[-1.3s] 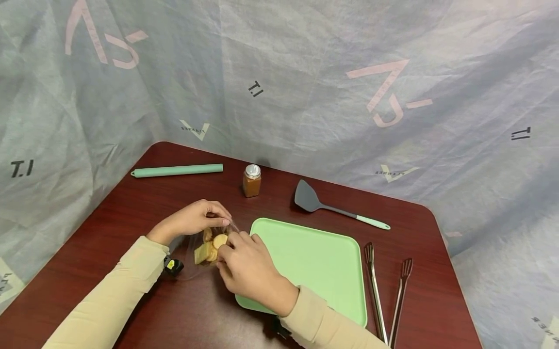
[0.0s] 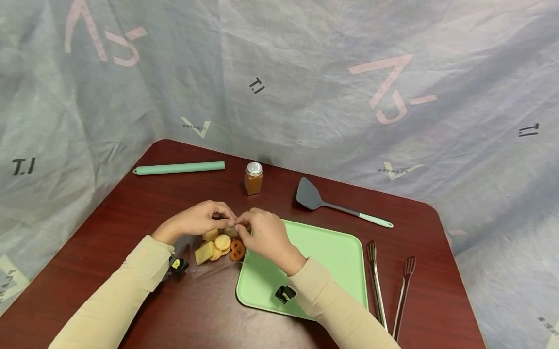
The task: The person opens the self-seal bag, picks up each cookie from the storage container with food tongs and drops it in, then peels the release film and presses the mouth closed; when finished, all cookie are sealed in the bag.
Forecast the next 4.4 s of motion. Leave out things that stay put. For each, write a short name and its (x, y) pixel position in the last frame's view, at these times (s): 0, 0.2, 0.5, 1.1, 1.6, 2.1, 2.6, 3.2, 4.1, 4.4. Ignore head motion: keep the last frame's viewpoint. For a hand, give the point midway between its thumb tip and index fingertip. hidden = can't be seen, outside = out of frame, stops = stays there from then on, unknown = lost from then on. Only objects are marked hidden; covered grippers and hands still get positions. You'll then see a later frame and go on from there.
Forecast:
thin clear release film strip: hidden hidden hidden hidden (255, 236) (286, 271) (349, 306) (394, 305) stops
right hand: (239, 226) (241, 224) (241, 225) (247, 224) (269, 225) (314, 276) (379, 299) (402, 271) (258, 248) unknown

